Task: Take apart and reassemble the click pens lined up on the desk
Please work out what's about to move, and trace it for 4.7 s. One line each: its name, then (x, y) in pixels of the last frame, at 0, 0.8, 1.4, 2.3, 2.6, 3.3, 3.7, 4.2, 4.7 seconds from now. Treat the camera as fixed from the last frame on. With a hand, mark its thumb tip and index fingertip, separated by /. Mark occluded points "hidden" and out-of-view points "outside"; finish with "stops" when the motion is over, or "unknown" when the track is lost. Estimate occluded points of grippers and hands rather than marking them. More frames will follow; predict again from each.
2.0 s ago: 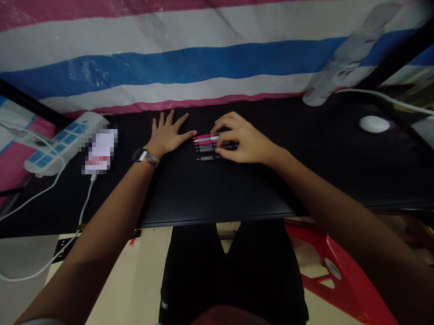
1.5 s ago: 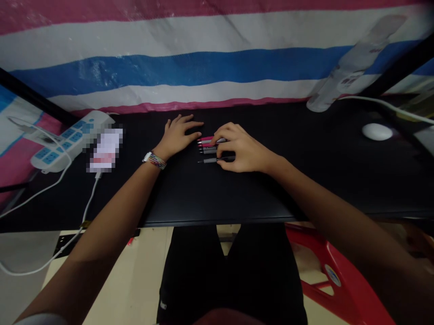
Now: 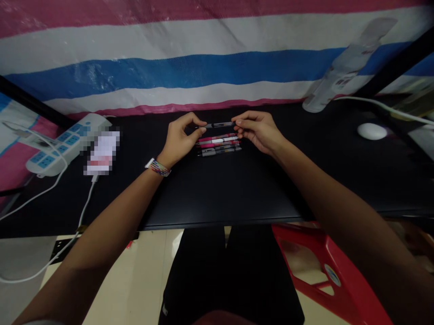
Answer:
gray click pen: (219, 125) (219, 125) (218, 120) (216, 122) (215, 122) (217, 116) stops
left hand: (207, 128)/(203, 128) (211, 126)/(211, 127) (205, 118)/(204, 122) (205, 120)/(197, 124) (199, 113)/(194, 133) (194, 117)/(191, 114) stops
right hand: (230, 121)/(235, 122) (230, 120)/(233, 121) (232, 117)/(235, 116) (232, 118)/(235, 117) (232, 119)/(234, 118) (244, 115)/(246, 113) (247, 113)/(248, 112) stops

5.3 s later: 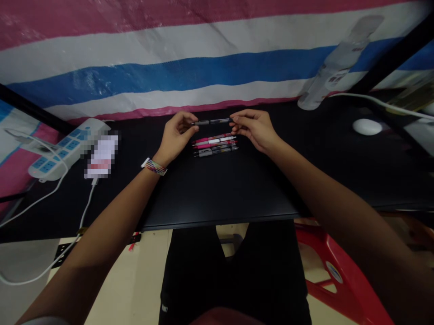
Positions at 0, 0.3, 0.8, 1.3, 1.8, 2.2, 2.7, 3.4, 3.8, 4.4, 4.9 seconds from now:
gray click pen: (212, 122) (212, 121) (213, 121) (215, 123) (216, 120) (218, 117) (221, 114) (223, 113) (222, 113) (220, 112) (212, 127)
left hand: (202, 123)/(195, 122) (205, 127)/(198, 116) (201, 122)/(201, 122) (202, 122)/(200, 123) (202, 122)/(200, 119) (202, 121)/(201, 119) (207, 121)/(203, 122) (207, 120)/(204, 121) (206, 119)/(203, 122) (203, 118)/(200, 123) (202, 131)/(202, 129)
right hand: (227, 116)/(232, 118) (227, 117)/(232, 117) (226, 116)/(231, 117) (226, 117)/(230, 117) (234, 108)/(227, 112) (231, 105)/(227, 108) (232, 105)/(230, 106) (242, 96)/(232, 105) (232, 102)/(229, 105) (227, 108)/(228, 106) (227, 122)/(226, 125)

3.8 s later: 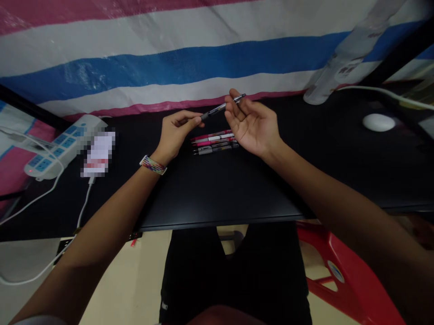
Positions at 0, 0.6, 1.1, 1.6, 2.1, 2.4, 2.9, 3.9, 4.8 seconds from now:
gray click pen: (221, 107) (219, 107) (211, 123) (213, 130) stops
gray and black click pen: (216, 150) (216, 150) (216, 150) (216, 150) (216, 150) (216, 150) (216, 150) (212, 157) (217, 170)
left hand: (206, 115)/(202, 118) (202, 114)/(199, 119) (202, 127)/(201, 125) (201, 132)/(202, 133) (200, 125)/(202, 126) (203, 121)/(208, 127) (208, 111)/(212, 130) (208, 116)/(212, 132) (212, 122)/(212, 137)
right hand: (233, 96)/(230, 100) (228, 103)/(229, 101) (228, 118)/(227, 121) (232, 127)/(223, 128) (237, 125)/(224, 123) (227, 128)/(216, 123) (223, 132)/(215, 132) (212, 155)/(207, 159) (213, 175)/(218, 170)

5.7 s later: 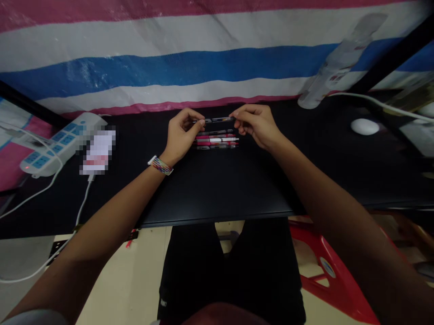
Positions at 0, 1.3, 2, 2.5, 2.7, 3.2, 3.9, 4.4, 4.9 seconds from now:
left hand: (209, 119)/(202, 121) (204, 114)/(200, 124) (204, 115)/(197, 116) (201, 114)/(195, 123) (196, 111)/(193, 121) (195, 110)/(190, 116) (193, 106)/(189, 121) (200, 111)/(193, 133) (203, 114)/(199, 115)
right hand: (226, 111)/(233, 119) (228, 117)/(231, 112) (227, 116)/(231, 113) (231, 117)/(234, 112) (235, 115)/(237, 110) (244, 112)/(245, 108) (245, 110)/(246, 107) (232, 120)/(234, 116) (231, 115)/(236, 113)

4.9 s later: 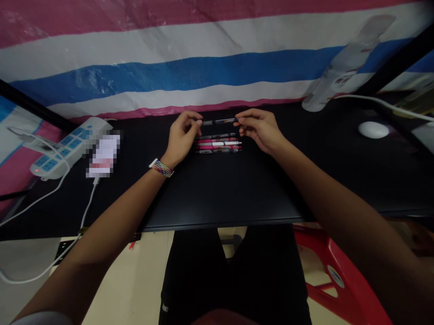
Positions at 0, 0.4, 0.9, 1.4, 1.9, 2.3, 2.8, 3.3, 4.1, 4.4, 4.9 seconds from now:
gray and black click pen: (218, 122) (218, 122) (219, 121) (222, 122) (224, 119) stops
left hand: (205, 118)/(201, 119) (209, 123)/(204, 117) (206, 120)/(203, 116) (206, 128)/(206, 124) (207, 126)/(206, 123) stops
right hand: (234, 119)/(239, 117) (235, 119)/(238, 117) (235, 120)/(238, 117) (235, 116)/(239, 116) (238, 105)/(236, 110) (243, 105)/(239, 104) (247, 101)/(242, 105) (246, 103)/(244, 106) (247, 101)/(243, 106) (249, 100)/(243, 105) (247, 105)/(245, 108)

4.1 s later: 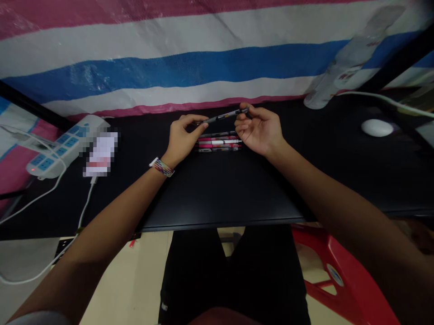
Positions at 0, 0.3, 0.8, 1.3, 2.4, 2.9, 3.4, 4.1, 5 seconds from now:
gray and black click pen: (226, 116) (226, 115) (225, 116) (225, 115) (216, 128) (216, 132) (216, 133) (211, 137) (211, 137)
left hand: (209, 123)/(209, 120) (208, 123)/(208, 120) (208, 122)/(208, 120) (209, 120)/(207, 119) (200, 127)/(204, 126) (197, 131)/(203, 131) (197, 131)/(203, 133) (206, 125)/(211, 129) (202, 131)/(209, 134)
right hand: (247, 98)/(244, 103) (250, 96)/(244, 102) (248, 102)/(245, 105) (247, 97)/(242, 103) (235, 130)/(224, 128) (234, 132)/(223, 132) (234, 132)/(224, 133) (227, 130)/(217, 128) (218, 144)/(210, 148)

